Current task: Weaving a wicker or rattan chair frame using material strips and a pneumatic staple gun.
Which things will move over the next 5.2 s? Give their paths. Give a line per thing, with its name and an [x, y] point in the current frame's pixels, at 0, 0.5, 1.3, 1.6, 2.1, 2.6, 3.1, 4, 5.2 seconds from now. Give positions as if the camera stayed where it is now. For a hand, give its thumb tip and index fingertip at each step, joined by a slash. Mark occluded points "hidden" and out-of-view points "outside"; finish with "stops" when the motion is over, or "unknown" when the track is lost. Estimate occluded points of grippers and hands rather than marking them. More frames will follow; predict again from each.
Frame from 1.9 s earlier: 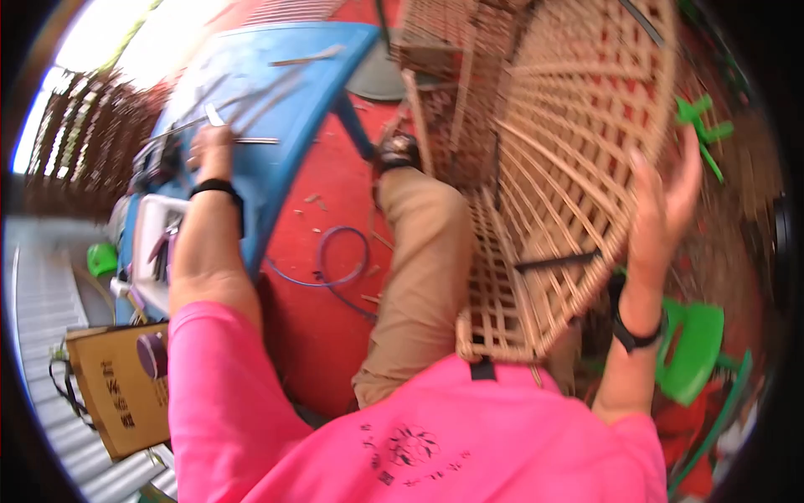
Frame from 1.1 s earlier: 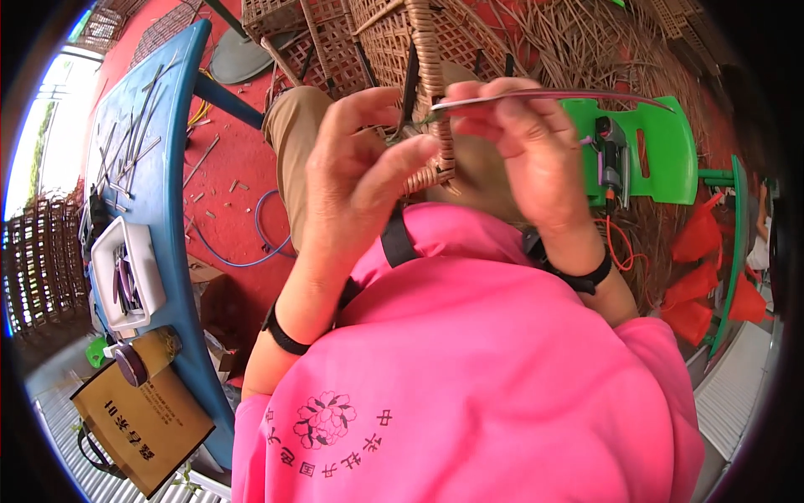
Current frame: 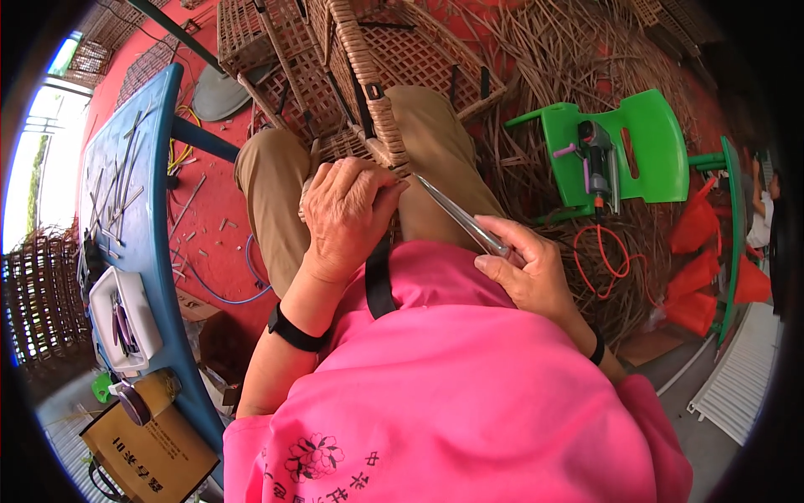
woven wicker chair frame: [356, 78] [356, 80] [345, 75] [341, 78] [332, 61] [329, 65] [334, 64] [333, 66] [319, 59]
metal scissors: [467, 221] [461, 215] [457, 210] [455, 207] [445, 189] [460, 180] [456, 192] [451, 191] [440, 160]
left hand: [396, 185]/[387, 182] [401, 197]/[395, 195] [406, 199]/[398, 197] [405, 195]/[397, 192] [400, 180]/[393, 180] [399, 184]/[395, 183] [398, 188]/[397, 181] [397, 185]/[395, 177] [409, 183]/[401, 176]
right hand: [477, 260]/[480, 217] [477, 251]/[480, 215] [476, 248]/[479, 215] [474, 244]/[478, 209] [455, 228]/[459, 192] [485, 214]/[484, 182] [471, 231]/[475, 190] [466, 234]/[470, 196] [452, 195]/[451, 153]

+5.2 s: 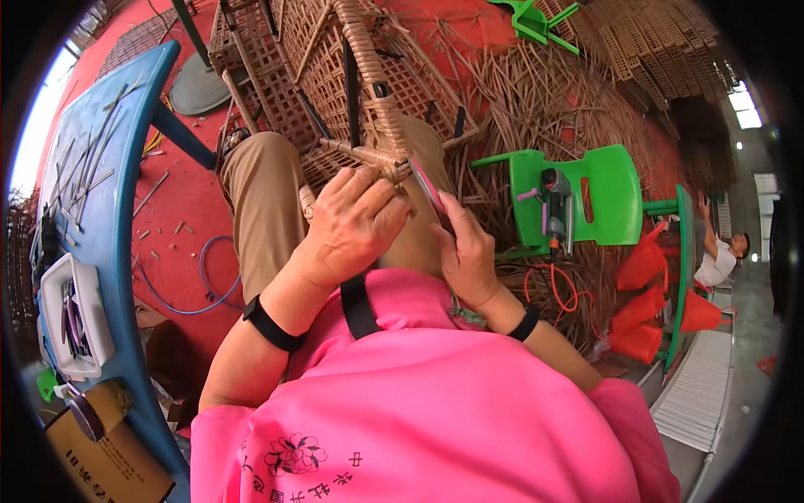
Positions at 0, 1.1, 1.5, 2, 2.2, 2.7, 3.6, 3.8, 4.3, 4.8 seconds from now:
woven wicker chair frame: [345, 75] [335, 76] [331, 72] [382, 74] [394, 76] [400, 82] [380, 81] [383, 79] [389, 87] [389, 87]
metal scissors: [431, 195] [432, 185] [426, 188] [443, 207] [439, 205] [436, 214] [442, 202] [443, 203] [452, 202] [454, 209]
left hand: [401, 214]/[396, 206] [404, 206]/[400, 204] [390, 211]/[387, 204] [412, 189]/[403, 173] [412, 177]/[400, 166] [422, 188]/[410, 180] [420, 187]/[409, 168] [422, 195]/[421, 177] [427, 251]/[445, 234] [424, 209]/[438, 196]
right hand: [436, 229]/[444, 190] [433, 215]/[439, 180] [433, 221]/[438, 186] [447, 241]/[454, 209] [441, 242]/[449, 211] [432, 245]/[437, 218] [434, 233]/[443, 203] [434, 233]/[440, 204] [452, 233]/[444, 204] [464, 225]/[446, 219]

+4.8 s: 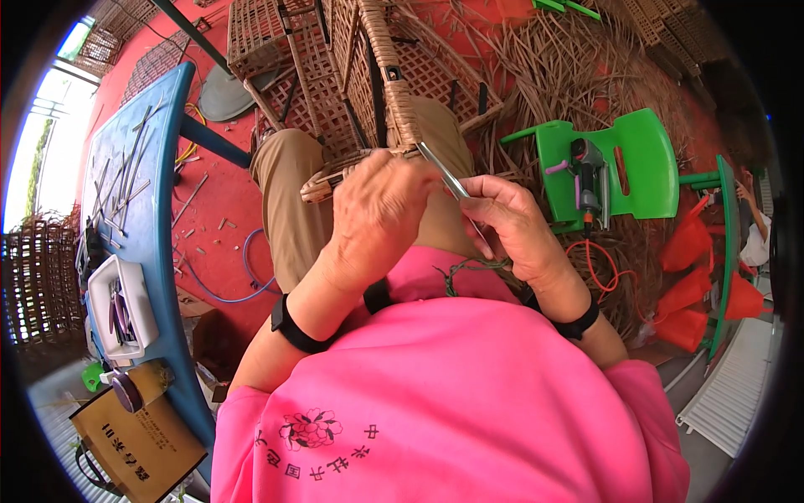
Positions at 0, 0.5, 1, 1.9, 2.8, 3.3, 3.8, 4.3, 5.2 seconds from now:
metal scissors: [452, 184] [448, 185] [451, 182] [450, 177] [464, 140] [407, 111] [409, 124] [408, 128] [414, 152]
left hand: [420, 187]/[427, 172] [414, 155]/[399, 139] [418, 168]/[415, 138] [412, 170]/[416, 150] [424, 154]/[381, 133] [417, 145]/[381, 136] [414, 165]/[386, 138] [421, 162]/[387, 156] [420, 169]/[387, 161]
right hand: [462, 199]/[448, 195] [461, 199]/[448, 197] [461, 196]/[451, 195] [467, 192]/[456, 191] [432, 189]/[456, 164] [396, 167]/[423, 134] [400, 161]/[410, 135] [404, 163]/[406, 132] [398, 172]/[402, 143]

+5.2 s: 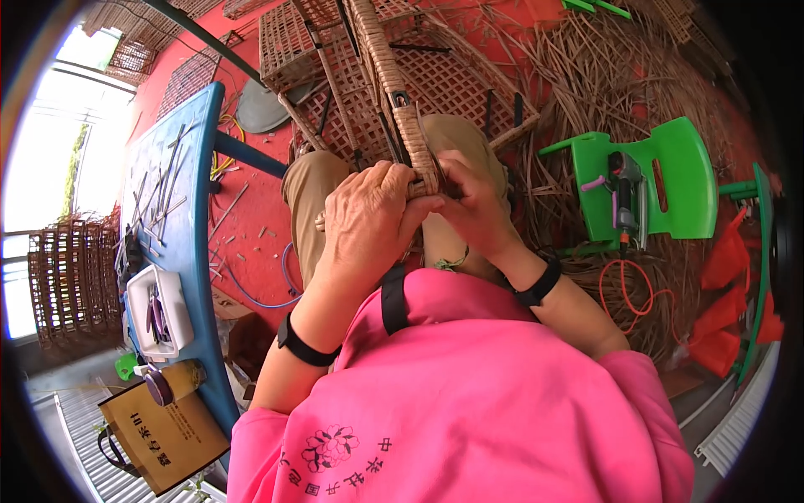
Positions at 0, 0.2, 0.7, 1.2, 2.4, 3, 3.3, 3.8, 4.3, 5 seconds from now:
woven wicker chair frame: [389, 91] [391, 89] [391, 90] [389, 55] [333, 61] [387, 100] [391, 109] [385, 105] [363, 95] [358, 96]
metal scissors: [442, 174] [439, 169] [440, 178] hidden [157, 241] stops
gray pneumatic staple gun: [627, 195] [627, 195] [627, 195] [627, 195] hidden [625, 189] [627, 184] [653, 182] [640, 206] [565, 187]
left hand: [438, 200]/[406, 191] [440, 198]/[407, 189] [432, 195]/[403, 189] [415, 183]/[383, 197] [437, 187]/[428, 175] [440, 196]/[398, 202] [431, 213]/[402, 190] [431, 209]/[400, 196] [445, 197]/[406, 189] [442, 193]/[415, 187]
right hand: [421, 199]/[424, 169] [416, 198]/[421, 165] [412, 198]/[418, 164] [478, 170]/[484, 145] [140, 179]/[160, 122] [612, 191]/[626, 192] [614, 198]/[634, 195] [641, 195]/[659, 183] [624, 280]/[624, 258] [536, 277]/[525, 208]

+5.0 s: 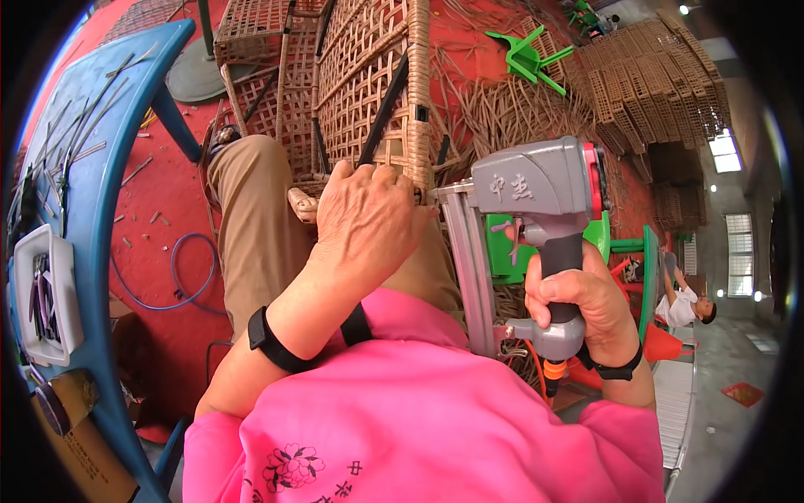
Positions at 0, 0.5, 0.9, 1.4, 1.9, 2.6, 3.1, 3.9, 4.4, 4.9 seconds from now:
woven wicker chair frame: [374, 94] [376, 93] [374, 94] [376, 87] [372, 79] [372, 78] [357, 61] [364, 74] [362, 65] [362, 65]
gray pneumatic staple gun: [534, 226] [527, 224] [521, 230] [515, 243] [512, 248] [509, 248] [551, 248] [516, 241] [520, 231] [525, 247]
left hand: [424, 211]/[397, 199] [419, 211]/[396, 196] [418, 210]/[398, 192] [416, 211]/[398, 192] [416, 210]/[395, 194] [409, 204]/[383, 195] [417, 195]/[373, 190] [380, 208]/[360, 197] [108, 279]/[107, 277] [59, 267]/[56, 268]
right hand: [546, 285]/[515, 237] [543, 274]/[510, 234] [525, 279]/[507, 248] [507, 294]/[488, 242] [497, 298]/[482, 247] [498, 296]/[484, 256] [545, 261]/[550, 241] [516, 241]/[526, 236] [499, 227]/[507, 215] [461, 253]/[475, 237]

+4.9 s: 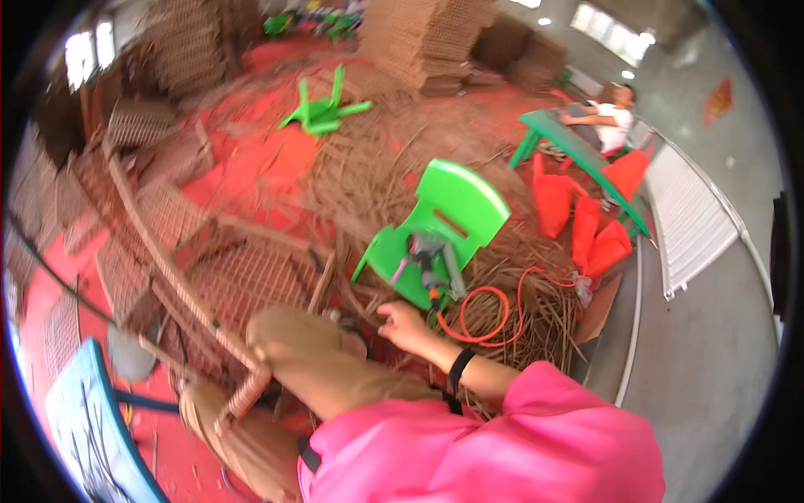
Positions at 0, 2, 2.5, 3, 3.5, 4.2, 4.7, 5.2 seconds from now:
woven wicker chair frame: [182, 289] [216, 318] [211, 312] [166, 260] [160, 234] [185, 275] [201, 302] [173, 276]
left hand: outside [256, 384]/[250, 369] [233, 361]/[227, 353] [232, 356]/[217, 346] [236, 351]/[216, 333] [268, 352]/[222, 323] [213, 409]/[204, 397] [260, 406]/[240, 402]
right hand: [381, 329]/[380, 306] [273, 374]/[265, 356] [248, 350]/[241, 344] [245, 365]/[246, 362] [256, 386]/[242, 359] [278, 329]/[270, 298] [271, 339]/[263, 325] [205, 265]/[212, 238]

